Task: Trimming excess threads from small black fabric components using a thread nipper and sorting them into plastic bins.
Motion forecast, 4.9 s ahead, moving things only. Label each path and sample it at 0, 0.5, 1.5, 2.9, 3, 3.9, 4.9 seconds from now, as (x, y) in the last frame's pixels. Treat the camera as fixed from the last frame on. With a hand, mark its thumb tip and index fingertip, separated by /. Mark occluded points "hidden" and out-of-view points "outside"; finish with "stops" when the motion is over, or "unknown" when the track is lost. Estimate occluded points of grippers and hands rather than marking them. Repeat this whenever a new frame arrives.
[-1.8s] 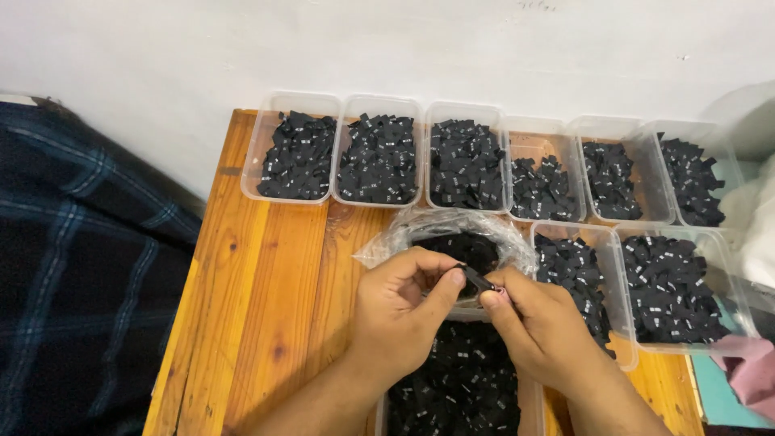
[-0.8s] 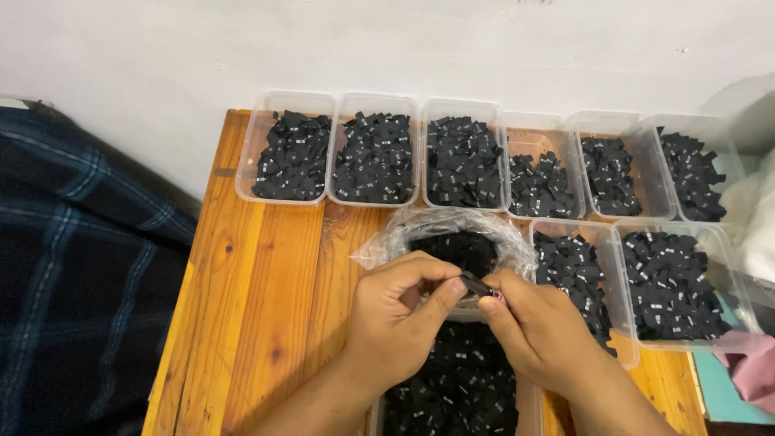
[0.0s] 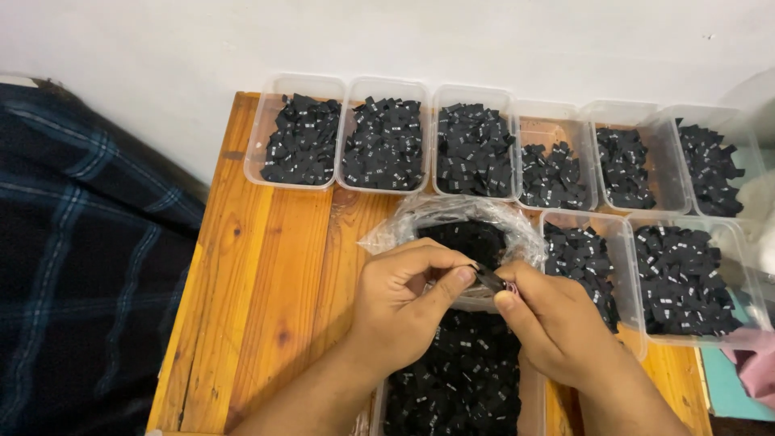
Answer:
pink thread nipper with black blades: (501, 285) (498, 285) (507, 278) (539, 288) (542, 286) (514, 279) (500, 291)
small black fabric label: (472, 266) (473, 270) (480, 266) (488, 286) (489, 284) (473, 266) (480, 277)
left hand: (470, 270)/(476, 270) (473, 275)/(480, 275) (475, 271)/(480, 266) (487, 296)/(492, 245) (486, 292)/(492, 261) (469, 273)/(475, 263) (475, 283)/(479, 277)
right hand: (505, 295)/(495, 292) (498, 297)/(492, 292) (511, 287)/(502, 283) (495, 290)/(497, 288) (498, 289)/(502, 287) (516, 288)/(486, 270) (503, 301)/(492, 298)

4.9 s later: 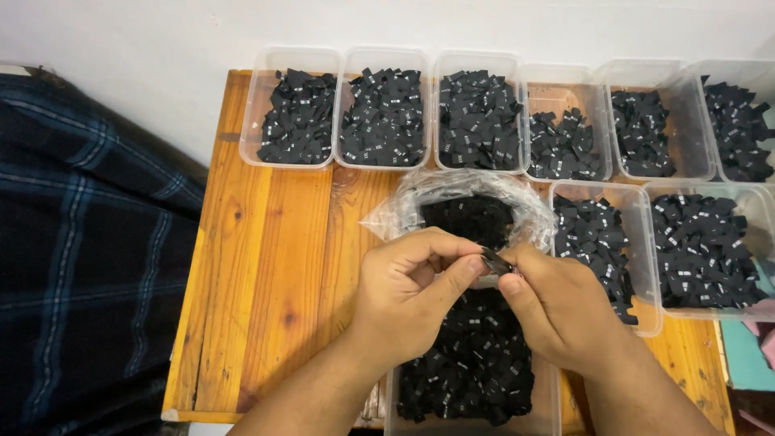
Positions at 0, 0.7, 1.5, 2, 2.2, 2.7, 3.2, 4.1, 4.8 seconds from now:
pink thread nipper with black blades: (506, 268) (504, 268) (499, 265) (506, 266) (504, 269) (501, 268) (502, 266) (535, 259) (552, 271)
small black fabric label: (483, 254) (480, 253) (476, 250) (479, 251) (478, 253) (475, 256) (476, 255) (462, 232) (497, 265)
left hand: (478, 261)/(482, 255) (477, 262)/(481, 256) (473, 260)/(475, 257) (473, 259)/(477, 256) (475, 261)/(479, 258) (472, 262)/(475, 265) (474, 260)/(475, 263) (459, 246)/(457, 204) (494, 276)/(489, 212)
right hand: (509, 278)/(498, 276) (505, 279)/(505, 285) (501, 275)/(505, 287) (510, 275)/(498, 275) (506, 279)/(504, 285) (503, 279)/(508, 284) (503, 275)/(515, 290) (489, 273)/(501, 208) (504, 266)/(503, 262)

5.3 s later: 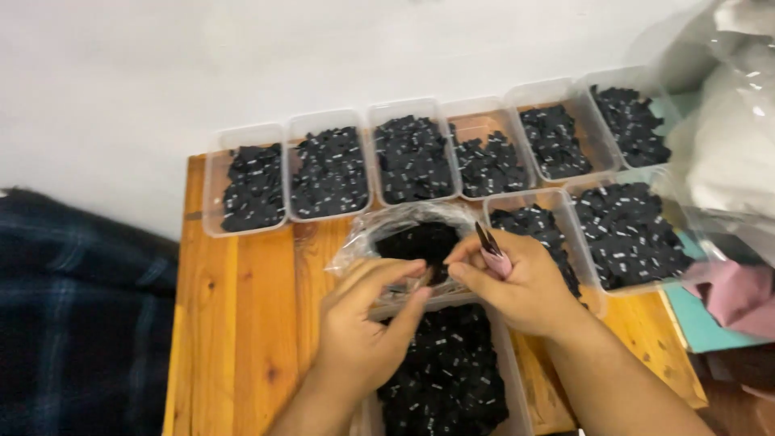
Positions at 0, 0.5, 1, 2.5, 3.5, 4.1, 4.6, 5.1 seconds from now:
pink thread nipper with black blades: (494, 256) (486, 264) (483, 263) (475, 267) (475, 263) (483, 261) (478, 264) (474, 266)
left hand: (428, 287)/(423, 268) (370, 255)/(360, 240) (322, 215)/(325, 211) (329, 211)/(330, 205) (316, 196)/(328, 180) (399, 352)/(407, 331) (410, 383)/(434, 370) (400, 361)/(415, 352)
right hand: (452, 269)/(455, 269) (448, 271)/(441, 244) (450, 267)/(442, 248) (444, 268)/(437, 252) (450, 264)/(442, 248) (450, 260)/(447, 245) (444, 265)/(442, 248) (446, 267)/(440, 252)

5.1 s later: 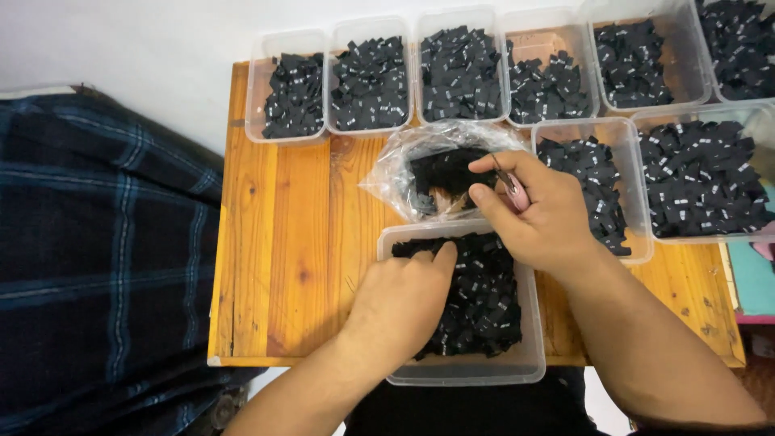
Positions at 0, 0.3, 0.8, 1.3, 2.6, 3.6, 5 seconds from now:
pink thread nipper with black blades: (513, 189) (524, 184) (545, 174) (529, 199) (548, 191) (541, 199) (524, 207)
small black fabric label: hidden hidden (462, 257) (473, 203) (482, 201) (477, 203) (465, 200)
left hand: (424, 276)/(440, 270) (414, 284)/(450, 240) (458, 261)/(457, 257) (484, 217)/(474, 219) (467, 218)/(467, 215) (463, 211)/(466, 204) (455, 203)/(452, 190)
right hand: (482, 187)/(478, 171) (490, 182)/(488, 165) (509, 168)/(503, 155) (482, 204)/(476, 197) (504, 191)/(498, 196) (496, 198)/(492, 204) (481, 215)/(473, 200)

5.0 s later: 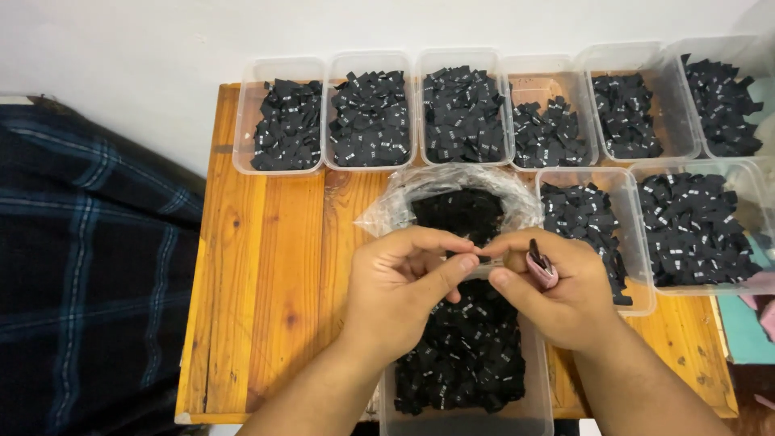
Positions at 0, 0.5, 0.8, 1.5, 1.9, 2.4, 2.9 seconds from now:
pink thread nipper with black blades: (541, 266) (540, 269) (541, 258) (500, 273) (501, 275) stops
left hand: (473, 262)/(470, 248) (481, 265)/(486, 244) (466, 262)/(470, 246) (461, 261)/(464, 261) (462, 266)/(464, 261) (465, 269)/(465, 269) (467, 268)/(468, 271)
right hand: (495, 271)/(486, 255) (493, 264)/(493, 262) (516, 268)/(498, 235) (499, 289)/(487, 271) (501, 289)/(486, 269) (500, 298)/(488, 272) (499, 293)/(485, 277)

